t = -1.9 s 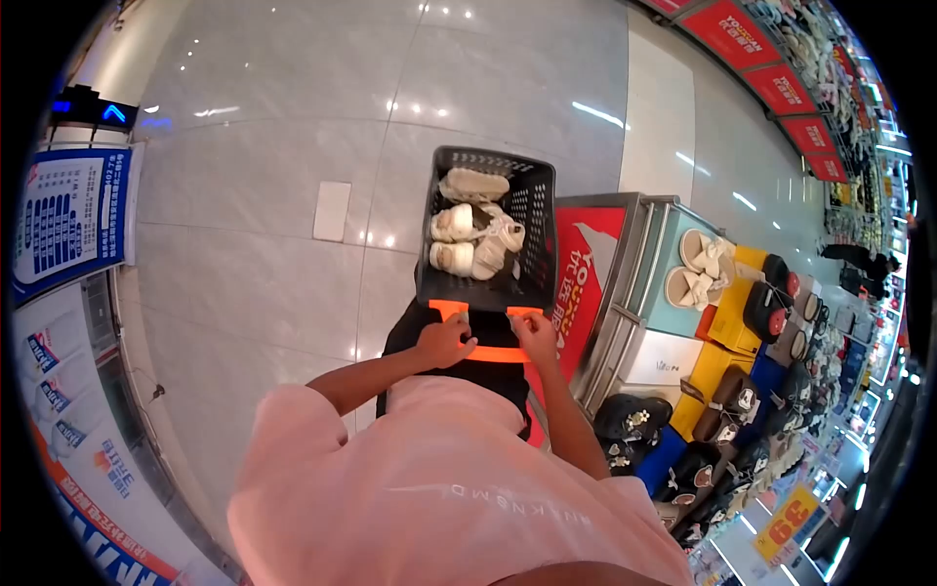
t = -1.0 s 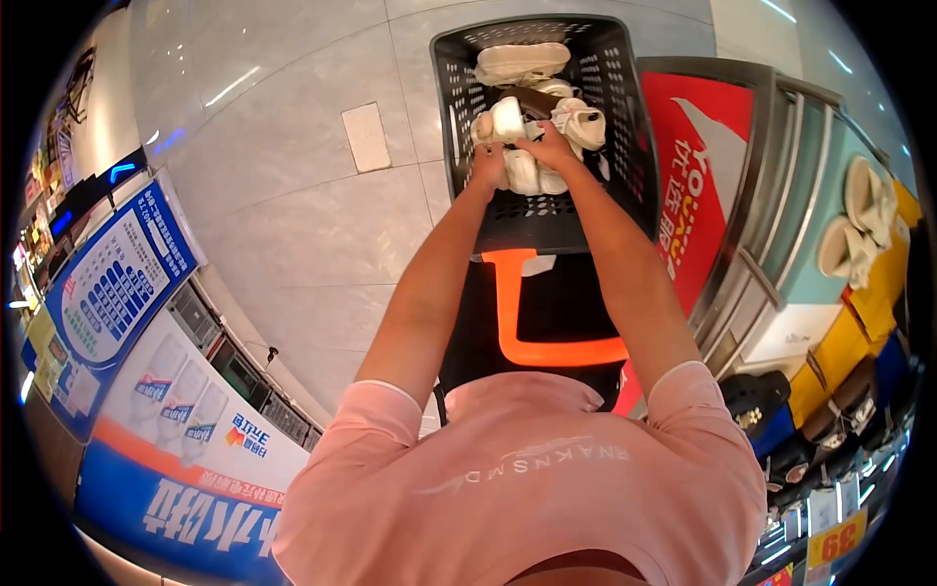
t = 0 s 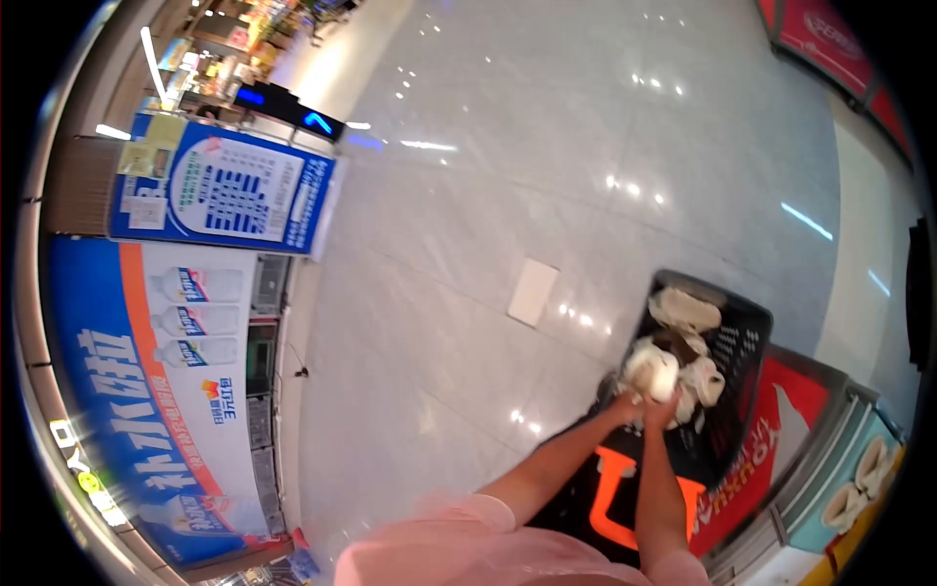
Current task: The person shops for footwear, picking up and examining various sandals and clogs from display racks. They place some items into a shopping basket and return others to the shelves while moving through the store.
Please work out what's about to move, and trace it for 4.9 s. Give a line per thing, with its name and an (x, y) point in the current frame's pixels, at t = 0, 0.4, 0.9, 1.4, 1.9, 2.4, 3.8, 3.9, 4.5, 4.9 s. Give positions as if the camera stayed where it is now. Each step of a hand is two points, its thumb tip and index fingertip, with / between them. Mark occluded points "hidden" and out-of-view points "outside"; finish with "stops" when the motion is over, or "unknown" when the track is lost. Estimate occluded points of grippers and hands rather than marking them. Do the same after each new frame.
black shopping basket with orange handle: (695, 374) (695, 374) (695, 374) (695, 374) (695, 374) (695, 374) (695, 374) (695, 374) (698, 371) (722, 342)
pair of white clogs with cartoon charms: (650, 372) (658, 379) (696, 447) (670, 464) (656, 453) (713, 484) (791, 577) stops
left hand: (651, 404)/(639, 387) (651, 408)/(648, 405) (677, 434)/(661, 388) (671, 469)/(680, 402) (679, 481)/(671, 453) (727, 555)/(736, 524) unknown
right hand: (646, 388)/(674, 379) (657, 400)/(683, 392) (712, 491)/(733, 468) (659, 537)/(683, 505) (641, 528)/(666, 501) (682, 553)/(690, 524) outside/(752, 584) outside/(747, 584) (673, 522)/(675, 524) (699, 478)/(694, 484)

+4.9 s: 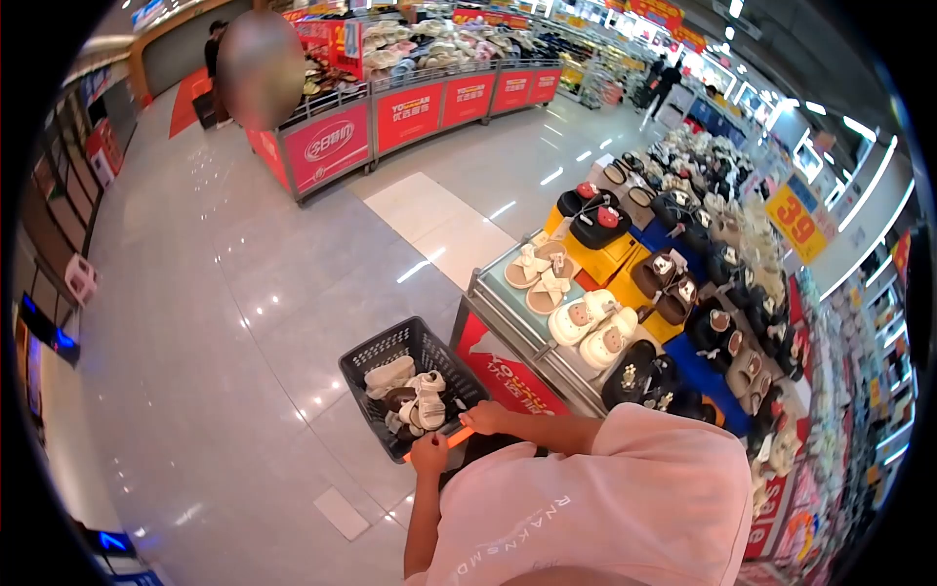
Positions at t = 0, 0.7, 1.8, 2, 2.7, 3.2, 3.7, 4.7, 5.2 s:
black shopping basket with orange handle: (411, 387) (393, 334) (412, 260) (418, 252) (432, 225) (450, 205) (468, 196) (502, 178) (523, 171)
left hand: (440, 433)/(437, 441) (395, 360)/(389, 369) (371, 242)/(365, 245) (377, 232)/(370, 234) (403, 201)/(397, 203) (424, 180)/(418, 181) (439, 171)/(435, 172) (483, 149)/(478, 150) (506, 144)/(500, 146)
right hand: (465, 418)/(476, 422) (420, 353)/(431, 360) (391, 257)/(399, 273) (394, 242)/(400, 258) (418, 213)/(423, 225) (438, 193)/(443, 204) (453, 175)/(454, 186) (491, 158)/(493, 167) (515, 152)/(514, 160)

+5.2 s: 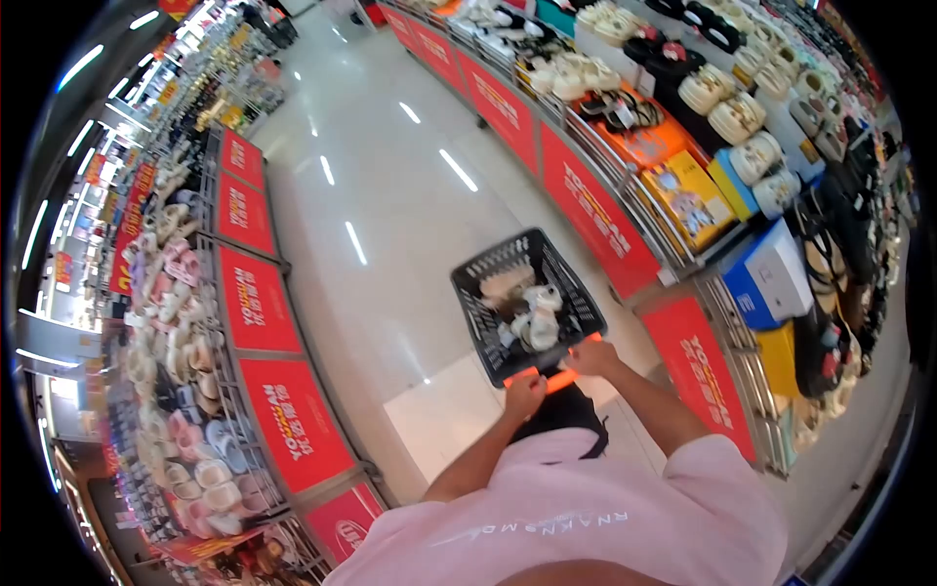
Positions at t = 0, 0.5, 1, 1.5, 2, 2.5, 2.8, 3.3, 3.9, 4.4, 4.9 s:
black shopping basket with orange handle: (526, 306) (521, 287) (513, 282) stops
white strappy platform sandal: (507, 283) (507, 283) (507, 283) (497, 254) (503, 268) (498, 257) (484, 235) (472, 203) (447, 206) (482, 213) (572, 210)
white strappy platform sandal: (542, 316) (542, 316) (542, 316) (539, 310) (542, 322) (549, 303) (539, 257) (468, 260) (450, 269) (482, 274) (556, 271)
left hand: (544, 377)/(538, 384) (538, 360)/(538, 358) (489, 319)/(485, 326) (485, 279)/(481, 265) (485, 287)/(488, 273) (485, 269)/(487, 267) (453, 254)/(464, 245) (434, 210)/(439, 200) (399, 210)/(422, 207) (444, 229)/(451, 222) (532, 229)/(529, 222)
right hand: (568, 362)/(578, 361) (561, 342)/(567, 337) (550, 318)/(561, 311) (523, 318)/(530, 318) (533, 302)/(540, 295) (529, 288)/(541, 284) (490, 245)/(506, 223) (447, 200)/(452, 210) (444, 195)/(450, 200) (478, 217)/(481, 222) (593, 224)/(601, 218)

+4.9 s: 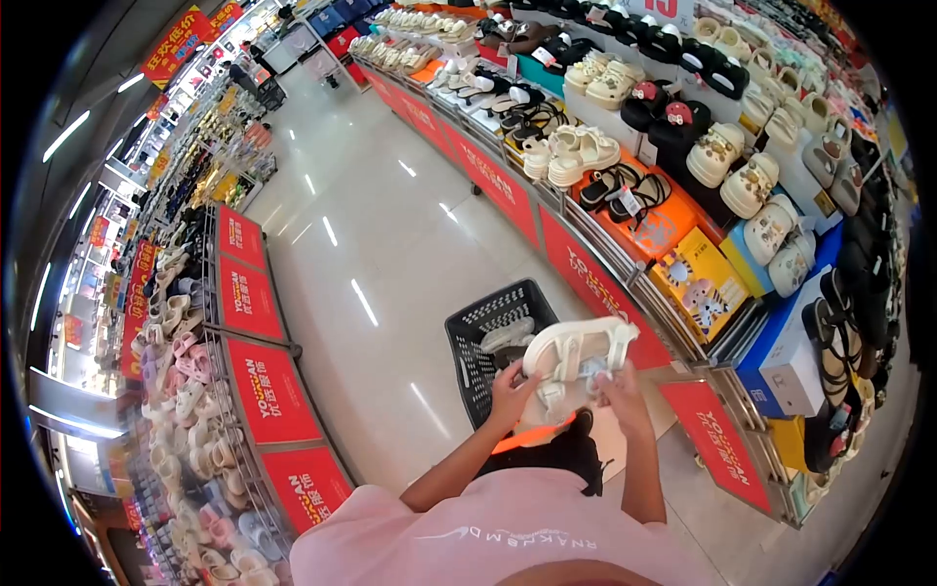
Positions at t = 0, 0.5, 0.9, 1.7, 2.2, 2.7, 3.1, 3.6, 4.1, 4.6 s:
black shopping basket with orange handle: (505, 349) (505, 349) (505, 349) (505, 349) (517, 358) (509, 355) (492, 348) (471, 329) (456, 290) (436, 280)
white strappy platform sandal: (577, 349) (683, 288) (698, 289) stops
white strappy platform sandal: (564, 396) (671, 339) (713, 322) (731, 319) (732, 309) stops
left hand: (537, 374)/(533, 363) (646, 314)/(645, 309) (681, 325)/(681, 332) (652, 335)/(647, 334) (535, 443)/(528, 441) (530, 436)/(526, 435) (529, 420)/(523, 417) (512, 383)/(503, 386) (484, 344)/(469, 344) (458, 331)/(454, 335)
right hand: (599, 376)/(608, 360) (702, 291)/(714, 282) (712, 291)/(718, 275) (721, 342)/(735, 326) (605, 427)/(598, 407) (562, 414)/(562, 416) (562, 398)/(557, 400) (541, 364)/(539, 363) (502, 335)/(502, 333) (493, 329)/(490, 325)

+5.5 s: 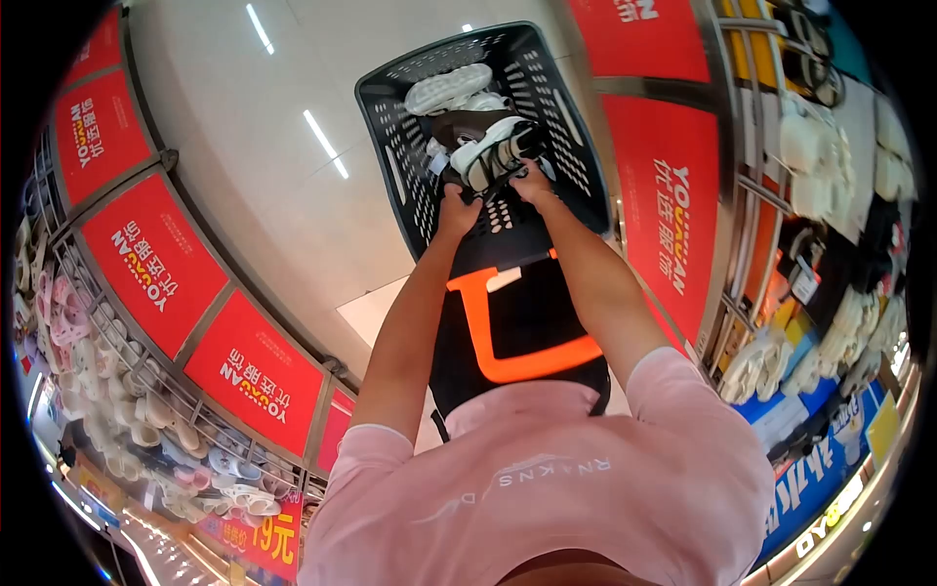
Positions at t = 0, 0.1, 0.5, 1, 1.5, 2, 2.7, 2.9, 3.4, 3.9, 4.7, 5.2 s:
pair of black strappy sandals with beige soles: (493, 154) (495, 155) (493, 157) (495, 156) (526, 180) (622, 256) (748, 365) (764, 363) (780, 320) (776, 303) (781, 309) (782, 315)
left hand: (478, 200)/(457, 188) (491, 199)/(465, 181) (502, 194)/(489, 180) (515, 194)/(489, 176) (506, 245)/(468, 239) (607, 391)/(619, 364) (726, 434)/(736, 414) (749, 410)/(754, 395) (769, 334)/(767, 325) (766, 322)/(775, 294) (766, 313)/(765, 287) (720, 313)/(730, 285)
right hand: (508, 180)/(522, 161) (504, 174)/(521, 149) (498, 180)/(507, 162) (507, 172)/(516, 167) (564, 252)/(580, 248) (662, 411)/(718, 392) (724, 455)/(734, 459) (750, 436)/(758, 436) (774, 379)/(783, 378) (771, 333)/(777, 329) (765, 348)/(776, 337) (736, 377)/(763, 367)

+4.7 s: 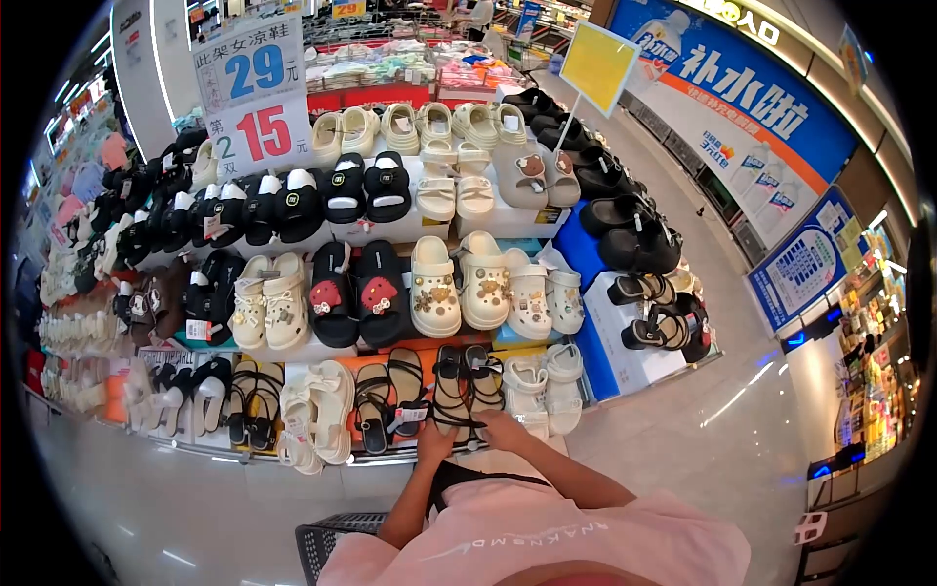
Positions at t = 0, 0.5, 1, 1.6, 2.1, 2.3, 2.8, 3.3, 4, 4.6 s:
black shopping basket with orange handle: (334, 545) (334, 545) (363, 568) (361, 570) (339, 564) (335, 562) (318, 558) (290, 553) (266, 549) (248, 543)
left hand: (457, 428)/(440, 424) (425, 516)/(404, 509) outside outside outside outside outside outside outside outside
right hand: (484, 433)/(475, 419) (501, 476)/(493, 446) (484, 546)/(472, 538) outside/(412, 581) outside outside outside outside (276, 585)/(275, 580) (248, 577)/(247, 574)

